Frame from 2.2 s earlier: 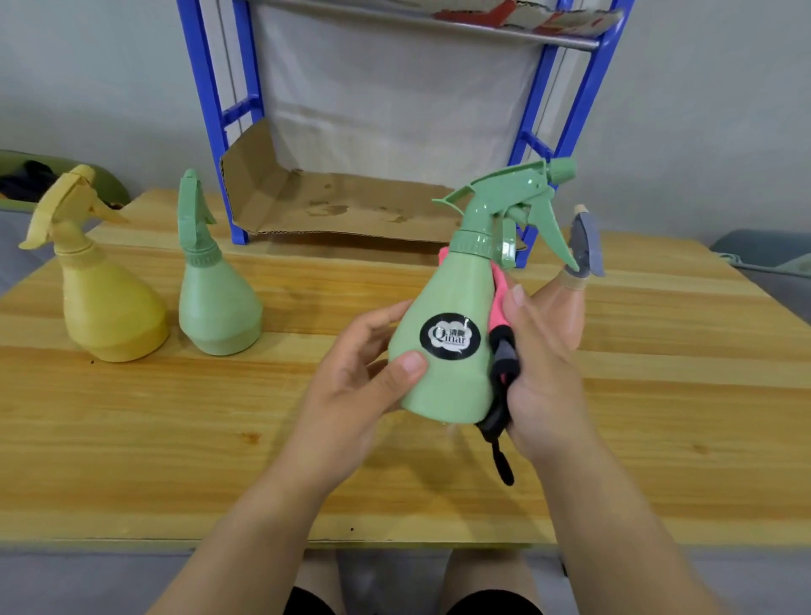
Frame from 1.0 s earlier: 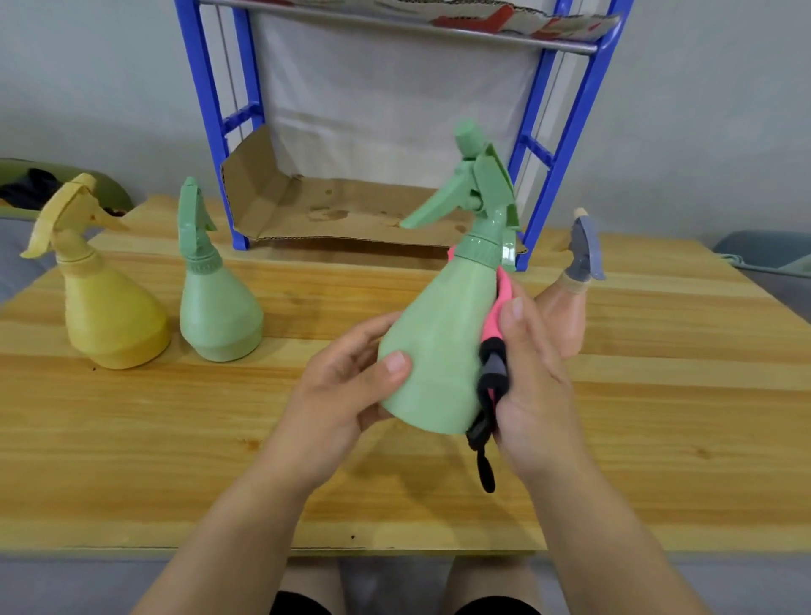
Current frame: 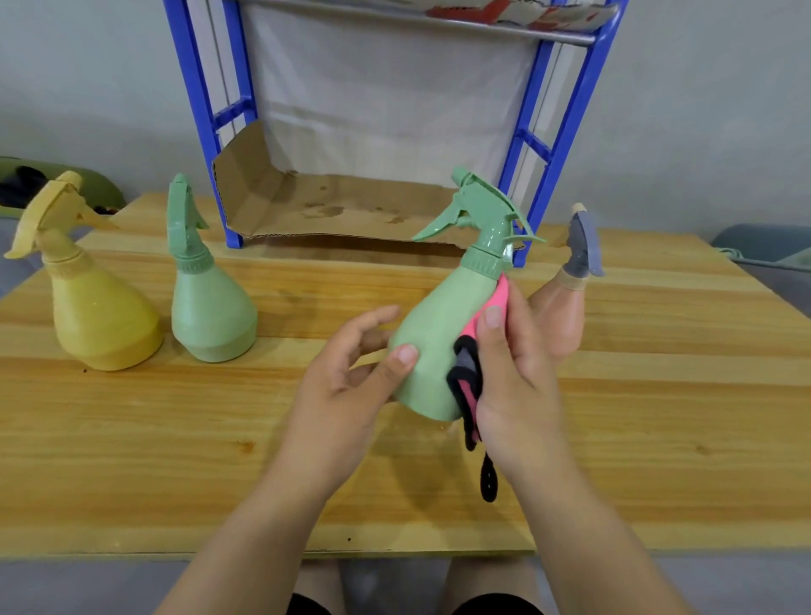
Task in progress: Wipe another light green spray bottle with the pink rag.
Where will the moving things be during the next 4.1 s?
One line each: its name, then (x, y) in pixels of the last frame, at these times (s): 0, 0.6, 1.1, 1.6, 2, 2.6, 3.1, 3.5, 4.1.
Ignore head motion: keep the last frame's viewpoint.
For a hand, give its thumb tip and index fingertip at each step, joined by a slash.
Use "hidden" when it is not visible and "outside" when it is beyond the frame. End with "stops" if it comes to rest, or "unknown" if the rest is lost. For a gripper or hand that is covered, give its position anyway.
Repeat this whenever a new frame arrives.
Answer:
light green spray bottle with round black label: (454, 314) (446, 319) (451, 327) (398, 288) (425, 293) (424, 286) (429, 282) (430, 280) (438, 278)
pink rag with black trim: (471, 355) (473, 353) (484, 355) (448, 363) (479, 379) (482, 368) (487, 382) (457, 359) (464, 366)
left hand: (413, 358)/(413, 309) (446, 382)/(438, 318) (450, 397)/(453, 328) (422, 348)/(390, 300) (428, 359)/(411, 298) (428, 349)/(399, 296) (408, 332)/(397, 298) (426, 335)/(405, 272) (438, 355)/(407, 270)
right hand: (480, 298)/(470, 260) (466, 303)/(448, 262) (473, 307)/(449, 272) (456, 328)/(453, 276) (496, 321)/(448, 322) (497, 315)/(457, 315) (502, 315)/(460, 323) (483, 321)/(473, 267) (487, 321)/(466, 275)

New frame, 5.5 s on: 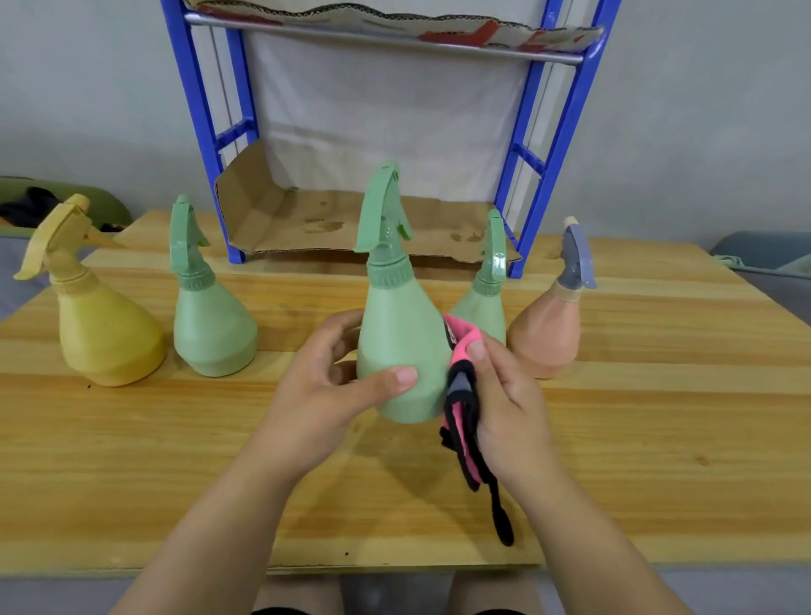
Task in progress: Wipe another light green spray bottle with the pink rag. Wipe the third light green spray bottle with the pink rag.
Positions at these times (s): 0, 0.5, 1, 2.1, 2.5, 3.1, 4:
light green spray bottle with round black label: (400, 325) (388, 327) (397, 307) (388, 287) stops
light green spray bottle: (210, 308) (210, 308) (210, 308) (210, 308) (213, 314) (304, 374) (309, 380)
pink rag with black trim: (463, 396) (479, 418) (489, 412) (327, 387) (341, 359) (382, 374) (319, 344)
left hand: (411, 384)/(392, 312) (403, 368)/(369, 311) (407, 349)/(364, 304) (216, 294)/(163, 257) (213, 283)/(203, 259) (314, 350)/(299, 318) (309, 345)/(316, 314)
right hand: (468, 334)/(436, 314) (457, 374)/(451, 362) (465, 371)/(460, 350) (289, 359)/(290, 311) (313, 317)/(312, 277) (366, 311)/(347, 312) (322, 347)/(294, 333)

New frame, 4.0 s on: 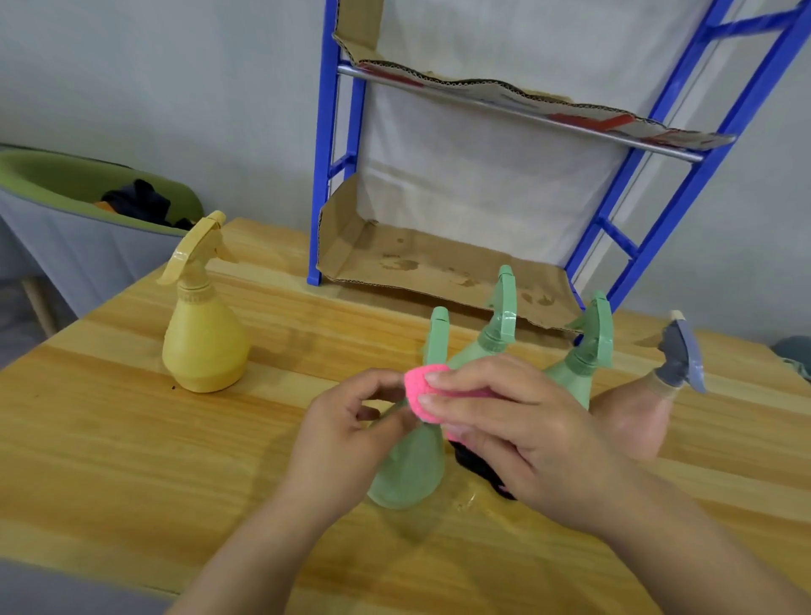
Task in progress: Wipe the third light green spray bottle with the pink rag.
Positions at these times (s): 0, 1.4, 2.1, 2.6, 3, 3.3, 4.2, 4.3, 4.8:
light green spray bottle: (414, 437) (408, 429) (420, 434) (416, 428) (423, 425) (418, 420) (437, 420) (438, 414) (453, 425)
pink rag with black trim: (444, 408) (450, 421) (470, 421) (462, 431) (497, 434) (505, 462) (514, 505) (513, 511) (517, 473)
left hand: (428, 406)/(439, 375) (421, 372)/(440, 355) (450, 382)/(446, 360) (438, 375)/(446, 340) (439, 367)/(453, 341) (428, 358)/(450, 332) (491, 381)/(461, 327) (459, 365)/(454, 318) (435, 373)/(457, 338)
right hand: (445, 412)/(420, 392) (430, 398)/(434, 375) (456, 378)/(455, 361) (451, 378)/(456, 371) (488, 374)/(488, 347) (487, 396)/(479, 373) (492, 434)/(483, 414) (491, 442)/(484, 423) (498, 418)/(513, 393)

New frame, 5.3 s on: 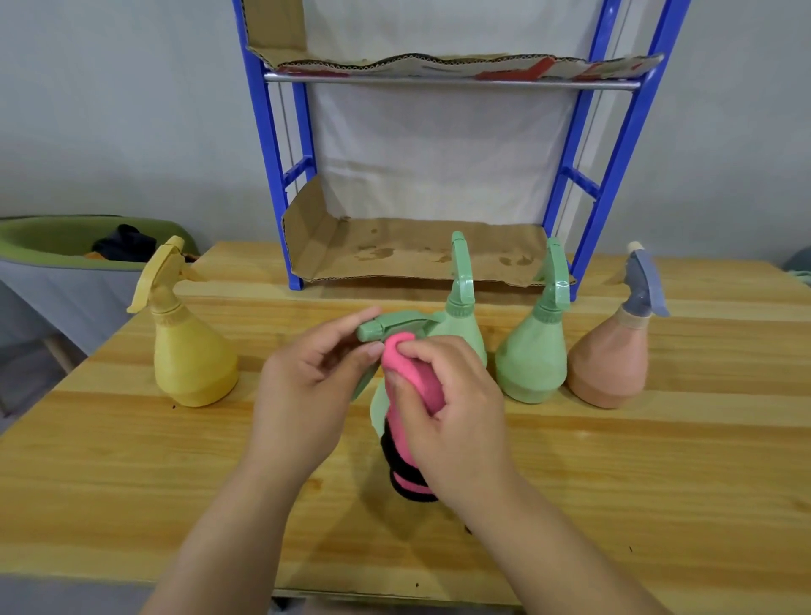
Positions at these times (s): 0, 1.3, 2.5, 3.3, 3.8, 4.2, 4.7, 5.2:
light green spray bottle: (383, 391) (400, 389) (381, 372) (382, 379) (367, 382) (368, 383) (362, 384) (369, 382)
pink rag with black trim: (408, 408) (444, 410) (394, 430) (391, 423) (383, 420) (396, 445) (388, 431) (400, 422)
left hand: (384, 346)/(386, 305) (392, 336)/(398, 308) (392, 355)/(396, 330) (387, 357)/(378, 291) (388, 360)/(389, 330) (386, 365)/(364, 325) (367, 372)/(363, 341) (386, 378)/(366, 334)
right hand: (393, 363)/(396, 343) (433, 349)/(429, 335) (401, 398)/(402, 354) (401, 387)/(403, 341) (382, 385)/(390, 332) (387, 415)/(403, 357) (380, 397)/(376, 348) (396, 382)/(404, 330)

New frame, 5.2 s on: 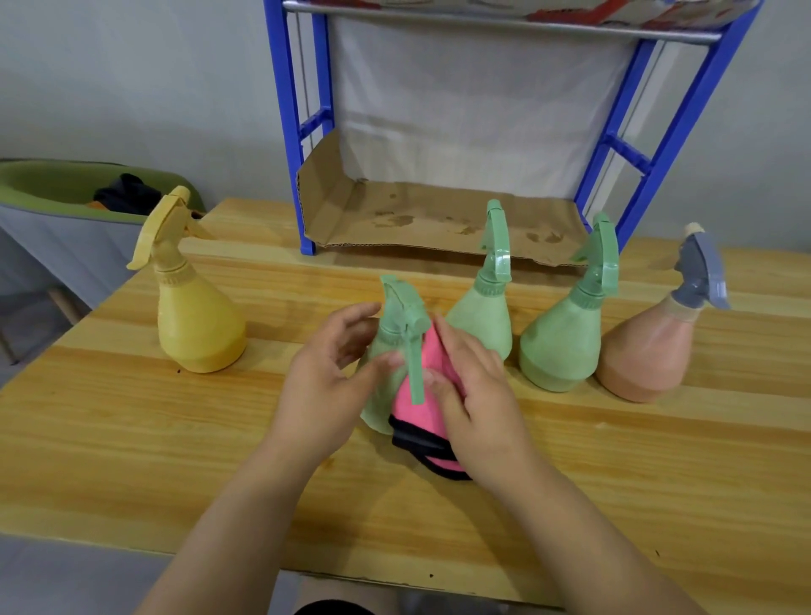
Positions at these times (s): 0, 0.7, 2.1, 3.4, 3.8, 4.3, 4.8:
light green spray bottle: (390, 361) (394, 360) (458, 345) (516, 330) (520, 311) (522, 305) (516, 314)
pink rag with black trim: (421, 406) (420, 417) (507, 387) (566, 367) (565, 365) (566, 361) (573, 351)
left hand: (410, 359)/(390, 309) (421, 395)/(384, 334) (476, 393)/(447, 317) (505, 397)/(464, 303) (514, 405)/(462, 296) (510, 379)/(477, 290) (515, 396)/(519, 323)
right hand: (419, 363)/(430, 306) (418, 384)/(426, 325) (510, 292)/(460, 311) (578, 292)/(513, 274) (580, 274)/(527, 264) (581, 280)/(523, 267) (580, 271)/(516, 269)

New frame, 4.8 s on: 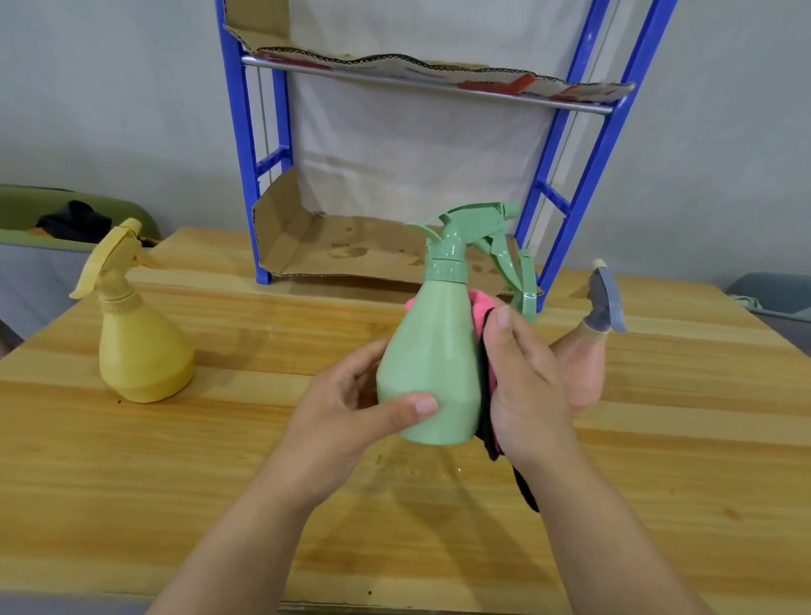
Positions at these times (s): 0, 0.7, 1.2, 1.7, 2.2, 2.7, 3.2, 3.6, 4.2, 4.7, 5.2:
light green spray bottle: (436, 336) (428, 299) (435, 300) (425, 296) (431, 295) (443, 298) (437, 294) (397, 303) (345, 333) (344, 350) (350, 329)
pink rag with black trim: (485, 368) (470, 402) (493, 404) (477, 390) (460, 389) (482, 394) (482, 394) (444, 373) (433, 424) (437, 418) (420, 418)
left hand: (432, 407)/(439, 344) (433, 368)/(405, 297) (454, 398)/(426, 304) (433, 384)/(398, 297) (451, 380)/(414, 302) (436, 362)/(426, 297) (395, 332)/(411, 303) (427, 381)/(403, 306) (377, 398)/(322, 319) (365, 401)/(330, 336) (363, 382)/(325, 320)
right hand: (486, 299)/(439, 297) (491, 343)/(444, 308) (513, 324)/(445, 303) (486, 324)/(448, 286) (476, 340)/(464, 288) (495, 323)/(447, 307) (494, 337)/(441, 301) (443, 346)/(437, 284) (413, 372)/(395, 369) (409, 399)/(410, 355) (392, 418)/(387, 368)

